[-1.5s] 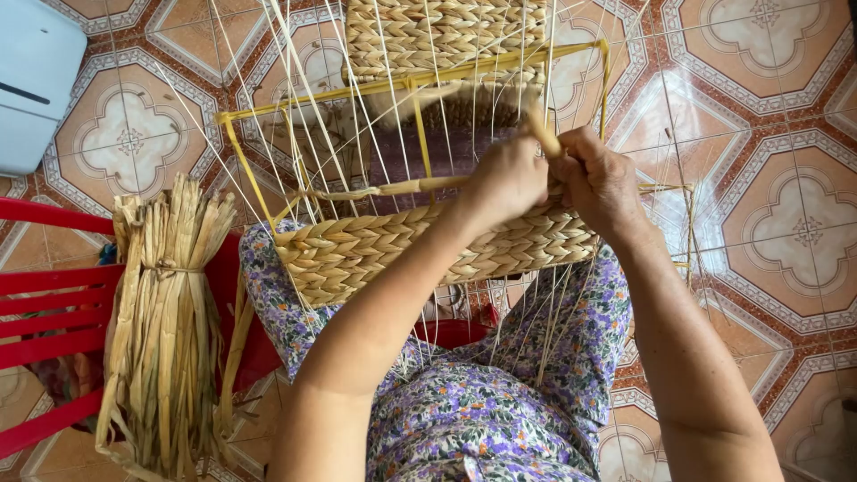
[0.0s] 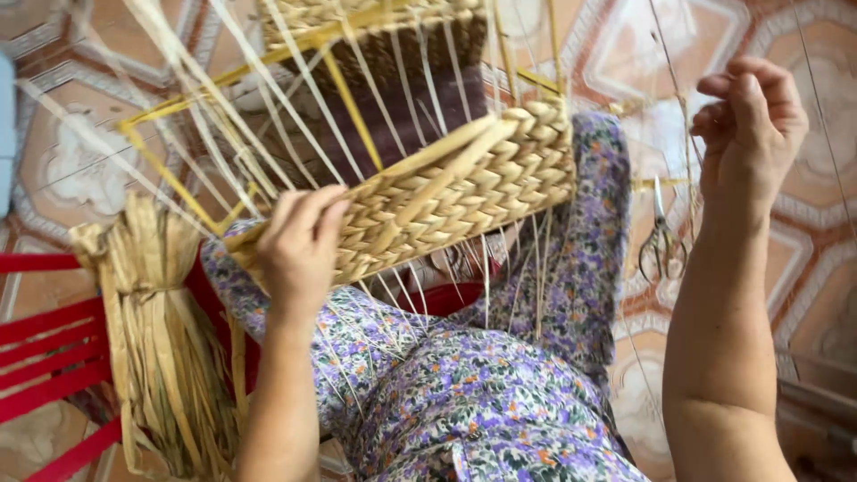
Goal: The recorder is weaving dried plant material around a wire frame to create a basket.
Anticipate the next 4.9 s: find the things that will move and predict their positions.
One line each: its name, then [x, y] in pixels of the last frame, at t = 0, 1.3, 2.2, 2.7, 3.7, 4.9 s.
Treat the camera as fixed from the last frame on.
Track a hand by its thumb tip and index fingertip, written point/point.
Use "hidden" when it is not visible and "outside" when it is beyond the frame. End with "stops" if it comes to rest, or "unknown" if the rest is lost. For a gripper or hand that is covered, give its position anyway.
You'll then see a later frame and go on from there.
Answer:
partly woven basket on yellow wire frame: [395, 201] [366, 225] [348, 228] [342, 229] [357, 216] [361, 212]
metal scissors: [660, 234] [521, 251] [455, 258] [479, 266] [449, 292] [681, 208]
left hand: [345, 202]/[338, 196] [407, 189]/[383, 170] [409, 188]/[396, 195] [375, 176]/[363, 174] [413, 197]/[400, 189] [373, 225]/[362, 216]
right hand: [746, 82]/[738, 83] [531, 253]/[516, 244] [468, 219]/[466, 236] [497, 239]/[489, 249] [461, 263]/[455, 274] [692, 183]/[682, 177]

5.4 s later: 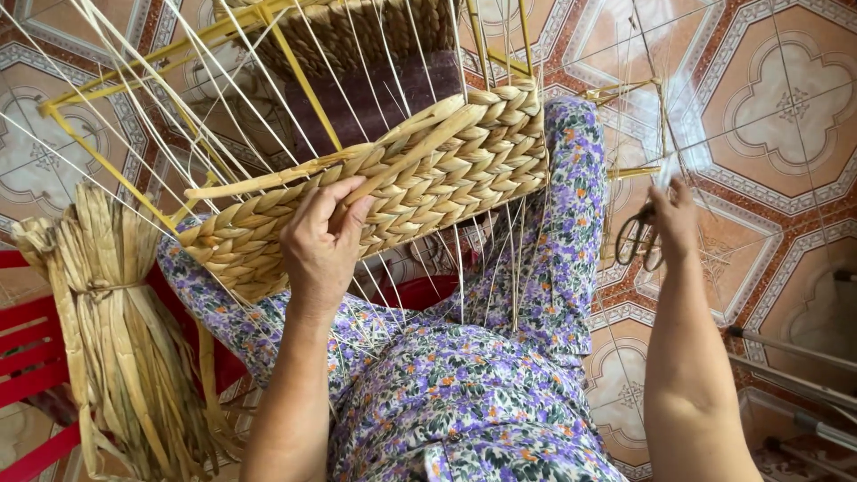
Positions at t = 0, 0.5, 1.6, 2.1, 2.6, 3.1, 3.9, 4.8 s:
partly woven basket on yellow wire frame: [368, 174] [372, 166] [357, 195] [350, 200] [360, 201] [364, 193] [361, 194] [369, 191]
metal scissors: [651, 217] [637, 254] hidden hidden hidden hidden hidden hidden
left hand: [368, 197]/[358, 186] [372, 194]/[361, 182] [431, 128]/[433, 108] [428, 137]/[400, 112] [448, 59]/[453, 75] [372, 160]/[366, 139] [418, 125]/[407, 134] [376, 141]/[371, 136]
right hand: [653, 190]/[666, 177] [632, 237]/[630, 223] [475, 90]/[468, 58] [451, 123]/[448, 97] [468, 85]/[465, 84] [445, 105]/[446, 99] [437, 103]/[442, 95] [428, 104]/[431, 97]

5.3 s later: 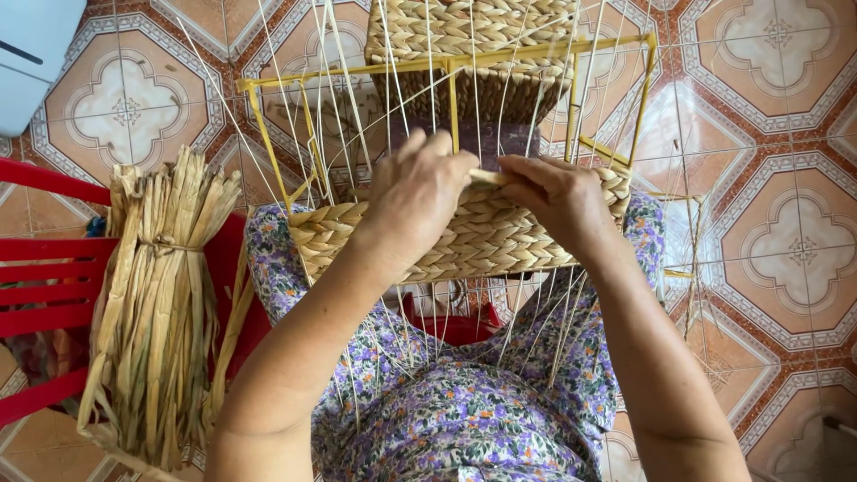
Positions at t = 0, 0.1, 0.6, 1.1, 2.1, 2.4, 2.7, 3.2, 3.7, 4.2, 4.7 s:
left hand: [458, 178]/[464, 177] [500, 175]/[479, 155] [530, 144]/[513, 151] [446, 188]/[433, 189] [485, 150]/[472, 155] [519, 200]/[511, 192] [420, 191]/[424, 172] [426, 202]/[426, 199] [460, 176]/[449, 153] [438, 164]/[427, 138] [345, 212]/[368, 207]
right hand: [506, 182]/[505, 164] [507, 174]/[506, 163] [520, 152]/[518, 155] [505, 165]/[507, 162] [502, 163]/[499, 155] [497, 173]/[494, 155] [482, 176]/[480, 169] [479, 178]/[474, 166] [479, 157]/[488, 147] [470, 169]/[464, 171] [456, 210]/[443, 183]

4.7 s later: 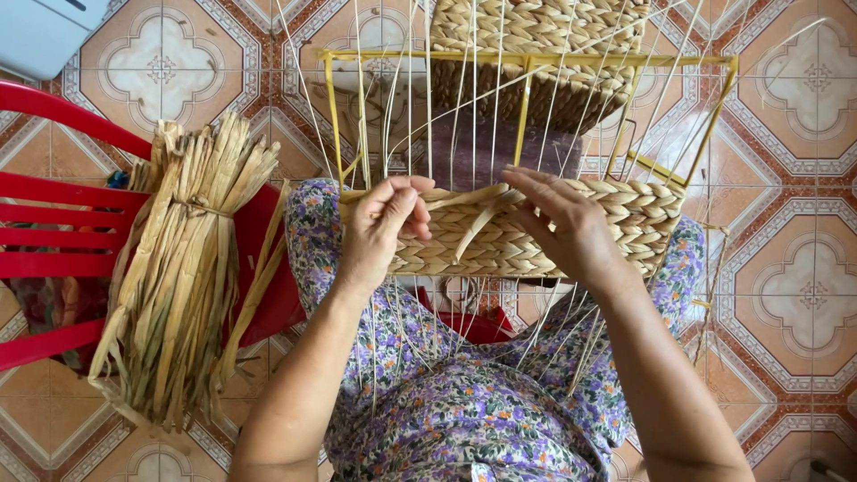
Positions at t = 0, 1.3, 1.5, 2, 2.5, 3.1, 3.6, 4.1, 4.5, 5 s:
partly woven basket on yellow wire frame: [509, 217] [535, 213] [509, 217] [524, 216] stops
wide dried plant strand: hidden [200, 296] [200, 296] [259, 279] [259, 257] [345, 249] [378, 228] [366, 224] [368, 235] [339, 239]
left hand: [405, 191]/[427, 190] [481, 187]/[472, 184] [436, 210]/[430, 199] [274, 273]/[262, 268] [272, 251]/[261, 234] [464, 249]/[456, 235] [502, 201]/[495, 187] [502, 190]/[494, 184] [481, 212]/[478, 192] [468, 186]/[447, 157]
right hand: [514, 205]/[507, 177] [511, 184]/[496, 175] [567, 197]/[560, 174] [593, 249]/[585, 249] [540, 258]/[532, 248] [552, 225]/[540, 215] [524, 186]/[528, 191] [521, 220]/[529, 218] [515, 152]/[517, 156] [484, 178]/[488, 177]

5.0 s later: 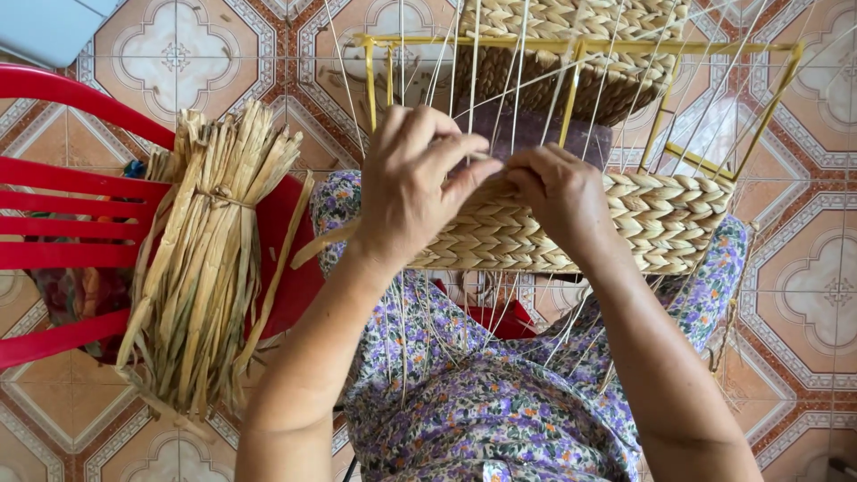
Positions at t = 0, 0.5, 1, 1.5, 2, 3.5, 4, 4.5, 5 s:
wide dried plant strand: [368, 228] [366, 248] [405, 236] [439, 237] [439, 237] [439, 237] [399, 238] [360, 239] [374, 145]
long thin dried plant strand: [281, 265] [281, 265] [281, 265] [290, 236] [339, 226] [320, 191] [349, 207] [320, 225] [323, 205]
left hand: [498, 175]/[477, 146] [520, 166]/[516, 165] [456, 182]/[444, 180] [311, 215]/[286, 205] [408, 210]/[406, 190] [512, 192]/[503, 185] [509, 187]/[494, 168] [466, 191]/[481, 159] [476, 178]/[478, 173]
right hand: [510, 169]/[514, 168] [529, 158]/[527, 158] [516, 163]/[524, 162] [587, 202]/[581, 197] [517, 230]/[515, 197] [537, 217]/[544, 218] [533, 148]/[537, 154] [528, 153]/[528, 145] [504, 161]/[510, 158]

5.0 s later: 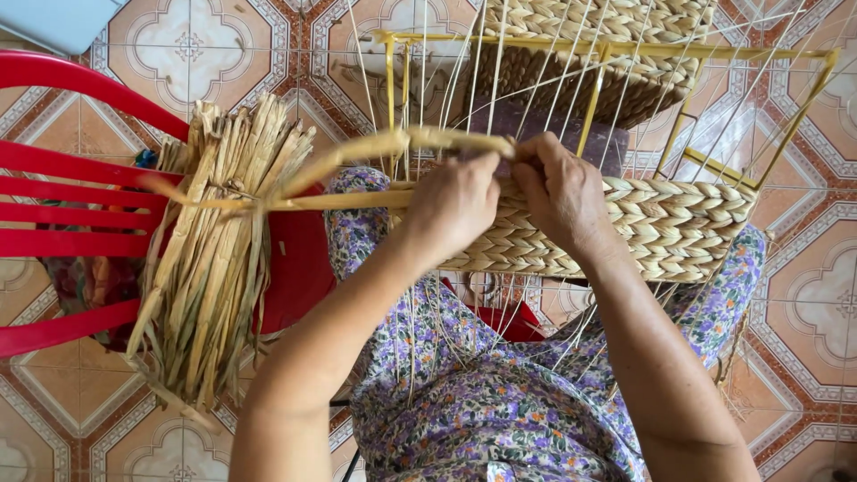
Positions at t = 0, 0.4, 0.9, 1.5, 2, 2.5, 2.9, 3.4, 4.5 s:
wide dried plant strand: [388, 142] [385, 55] [432, 124] [378, 197] [339, 212] [358, 214] [422, 195] [396, 198] [412, 235]
long thin dried plant strand: [335, 201] [332, 235] [345, 281] [324, 309] [290, 165] [529, 57] [542, 52] [551, 53] [295, 202]
left hand: [489, 178]/[491, 172] [522, 140]/[521, 138] [507, 185]/[495, 125] [477, 227]/[465, 178] [472, 167]/[474, 163] [493, 133]/[476, 142] [446, 117]/[469, 116] [347, 7]/[422, 84] [427, 186]/[419, 177]
right hand: [518, 161]/[524, 158] [535, 161]/[536, 148] [507, 170]/[505, 170] [507, 163]/[517, 158] [480, 177]/[486, 173] [508, 156]/[508, 146] [508, 149]/[506, 138] [507, 147]/[505, 141] [491, 155]/[493, 152]

